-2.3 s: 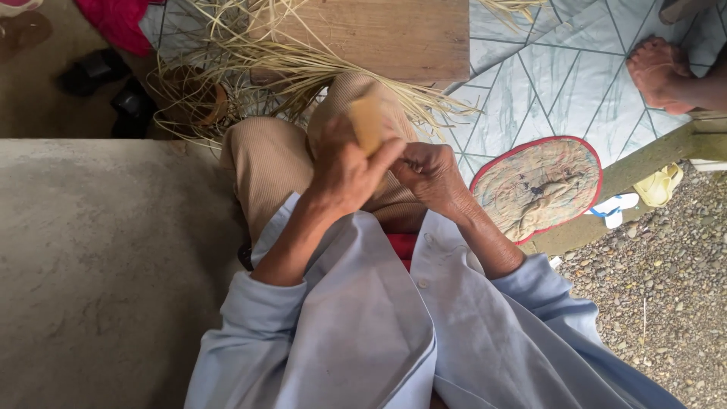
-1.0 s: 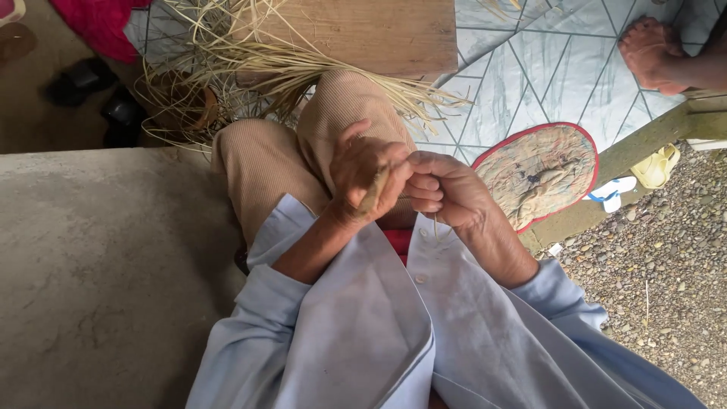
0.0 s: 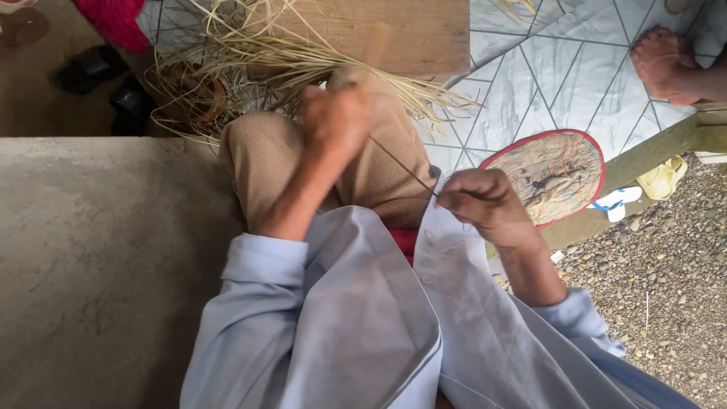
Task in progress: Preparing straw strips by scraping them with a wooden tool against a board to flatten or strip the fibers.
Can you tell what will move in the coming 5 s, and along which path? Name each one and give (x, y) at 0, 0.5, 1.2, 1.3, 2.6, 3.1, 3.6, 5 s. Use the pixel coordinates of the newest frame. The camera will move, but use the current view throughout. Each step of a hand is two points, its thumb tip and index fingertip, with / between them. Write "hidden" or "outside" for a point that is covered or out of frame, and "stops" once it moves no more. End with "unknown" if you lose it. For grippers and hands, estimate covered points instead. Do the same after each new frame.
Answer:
flat bamboo scraping tool: (369, 68) (380, 82) (301, 45) (296, 44) (402, 115) (300, 53) (351, 120) (346, 142)
single straw strip: (392, 157) (258, 89) (362, 137) (363, 137) (405, 171) (372, 140) (320, 64) (355, 114)
left hand: (376, 94)/(361, 108) (385, 104)/(372, 128) (314, 52)/(305, 79) (309, 46)/(297, 72) (417, 140)/(398, 149) (321, 71)/(305, 95) (391, 136)/(384, 130) (388, 134)/(381, 138)
right hand: (436, 198)/(442, 210) (386, 158)/(389, 140) (445, 202)/(447, 214) (448, 201)/(449, 211) (409, 178)/(411, 187) (469, 193)/(465, 202) (415, 141)/(409, 138) (395, 151)/(392, 155)

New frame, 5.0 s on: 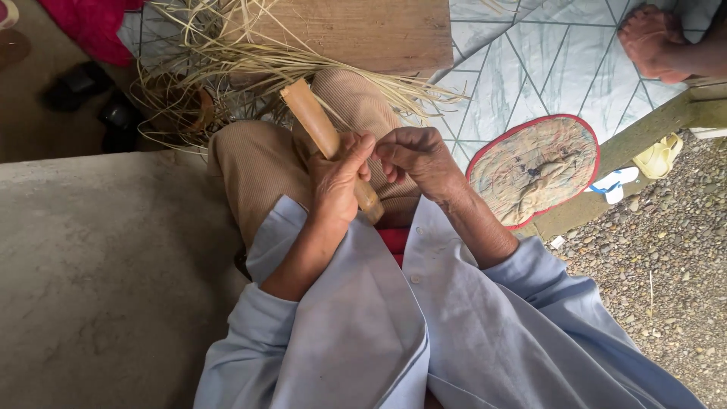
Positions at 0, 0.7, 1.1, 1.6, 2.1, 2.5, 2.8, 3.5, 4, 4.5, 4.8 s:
flat bamboo scraping tool: (329, 145) (295, 146) (265, 128) (175, 81) (227, 32) (250, 28) (231, 33) (277, 135) (279, 135) (333, 126) (277, 138)
single straw strip: (335, 116) (324, 117) (331, 130) (309, 80) (347, 72) (353, 73) hidden hidden hidden hidden hidden
small bunch of straw strips: hidden hidden hidden hidden hidden hidden hidden hidden outside (346, 120) (295, 124)
left hand: (370, 134)/(364, 139) (334, 130)/(327, 123) (315, 113)/(298, 127) (197, 46)/(207, 57) (257, 49)/(252, 52) (264, 59)/(258, 56) (264, 38)/(258, 58) (302, 135)/(303, 143) (308, 131)/(308, 140) (376, 133)/(373, 141) (318, 130)/(323, 130)
right hand: (379, 151)/(376, 155) (384, 150)/(377, 152) (401, 132)/(392, 140) (438, 117)/(436, 127) (451, 99)/(449, 100) (435, 112)/(432, 113) (439, 100)/(439, 103) (428, 32)/outside (386, 9)/(382, 4) (343, 44)/(340, 31) (332, 168)/(334, 162)

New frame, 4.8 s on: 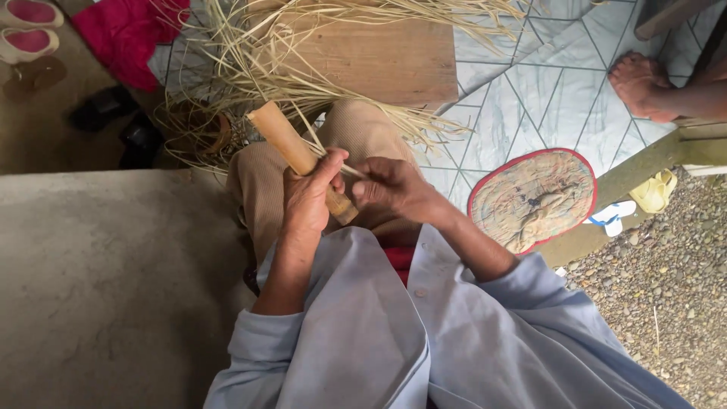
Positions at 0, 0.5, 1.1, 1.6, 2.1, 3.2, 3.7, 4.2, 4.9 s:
flat bamboo scraping tool: (301, 159) (234, 154) (140, 141) (285, 160) (313, 169) (258, 153) (93, 146) (219, 161) (393, 147)
small bunch of straw strips: (318, 148) (309, 154) (295, 66) (307, 144) (254, 131) (284, 143) (271, 135) (282, 96) (273, 152)
left hand: (340, 153)/(343, 153) (261, 128)/(268, 133) (192, 125)/(191, 140) (327, 155)/(322, 170) (362, 178)/(355, 189) (311, 142)/(296, 152) (127, 108)/(132, 120) (243, 157)/(269, 163) (405, 160)/(376, 174)
right hand: (350, 188)/(351, 183) (426, 176)/(410, 163) (404, 156)/(396, 164) (366, 189)/(355, 193) (369, 179)/(362, 196) (370, 201)/(360, 203) (470, 165)/(464, 170) (393, 168)/(393, 185) (379, 188)/(384, 185)

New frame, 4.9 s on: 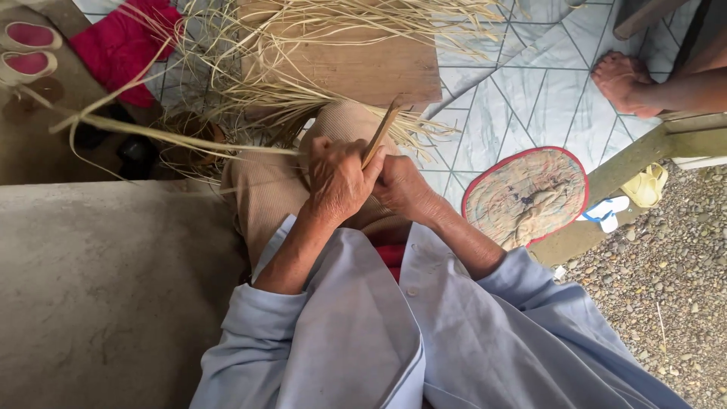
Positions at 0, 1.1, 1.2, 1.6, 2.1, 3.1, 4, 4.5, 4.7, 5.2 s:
flat bamboo scraping tool: (377, 139) (291, 87) (264, 84) (412, 144) (396, 122) (261, 142) (269, 103) (201, 82) (353, 131) (399, 128)
small bunch of straw strips: (261, 149) (336, 153) (325, 148) (314, 150) (306, 150) (337, 148) (329, 154) (299, 146) (374, 183) (316, 142)
left hand: (389, 150)/(362, 166) (304, 100)/(298, 126) (281, 89)/(276, 116) (418, 165)/(411, 160) (399, 143)/(384, 157) (302, 134)/(316, 142) (286, 97)/(296, 119) (220, 81)/(219, 101) (374, 142)/(358, 147) (413, 145)/(393, 156)
right hand: (367, 182)/(372, 180) (441, 206)/(442, 224) (444, 204)/(443, 222) (407, 184)/(410, 194) (412, 183)/(407, 199) (403, 179)/(403, 200) (392, 211)/(406, 234) (419, 209)/(420, 228) (397, 196)/(402, 208) (401, 184)/(402, 204)

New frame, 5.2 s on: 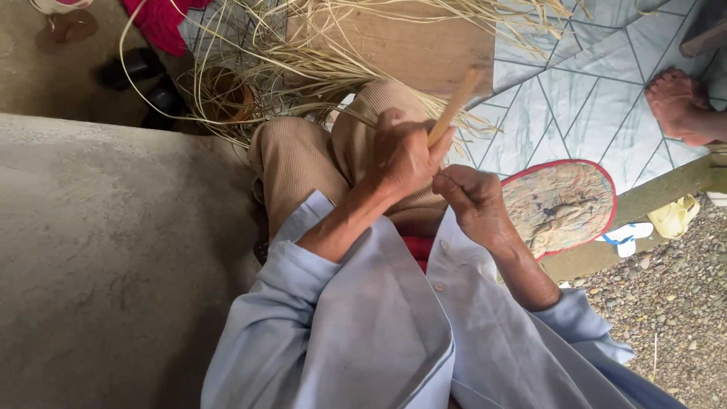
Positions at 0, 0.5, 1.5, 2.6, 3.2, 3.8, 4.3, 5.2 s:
flat bamboo scraping tool: (446, 116) (313, 44) (358, 98) (478, 148) (388, 76) (364, 74) (432, 110) (295, 52)
small bunch of straw strips: (358, 117) (369, 128) (403, 151) (377, 125) (417, 171) (406, 134) (355, 117) (364, 133)
left hand: (458, 136)/(434, 144) (329, 51)/(324, 82) (385, 92)/(345, 75) (479, 168)/(454, 173) (407, 83)/(388, 106) (384, 75)/(366, 110) (441, 130)/(416, 141) (313, 55)/(302, 82)
right hand: (439, 175)/(437, 195) (500, 239)/(495, 254) (423, 184)/(424, 206) (448, 186)/(459, 209) (477, 293)/(489, 306) outside (418, 163)/(428, 171) (477, 214)/(476, 236)

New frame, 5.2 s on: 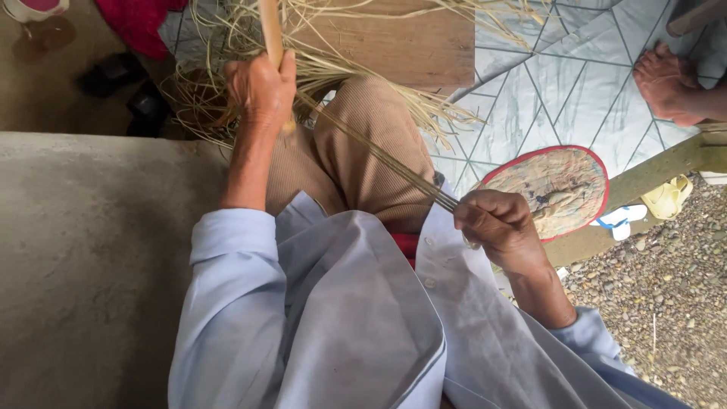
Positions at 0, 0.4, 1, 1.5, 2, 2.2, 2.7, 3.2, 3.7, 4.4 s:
flat bamboo scraping tool: (274, 51) (402, 197) (261, 63) (338, 75) (412, 101) (363, 68) (284, 39) (411, 187) (251, 55) (441, 142)
small bunch of straw strips: (346, 131) (349, 119) (346, 138) (370, 156) (407, 168) (385, 149) (354, 126) (340, 133) (346, 145) (348, 131)
left hand: (293, 53)/(283, 82) (428, 185)/(431, 167) (287, 56)/(294, 72) (369, 93)/(343, 125) (415, 125)/(398, 132) (371, 86)/(361, 109) (300, 42)/(288, 74) (437, 172)/(417, 187) (269, 52)/(277, 77) (439, 167)/(413, 177)
right hand: (461, 209)/(462, 231) (435, 170)/(433, 186) (419, 209)/(424, 232) (415, 189)/(426, 205) (416, 180)/(420, 203) (435, 201)/(431, 220) (448, 192)/(445, 209) (427, 177)/(429, 188) (426, 218)/(432, 237) (418, 187)/(428, 206)

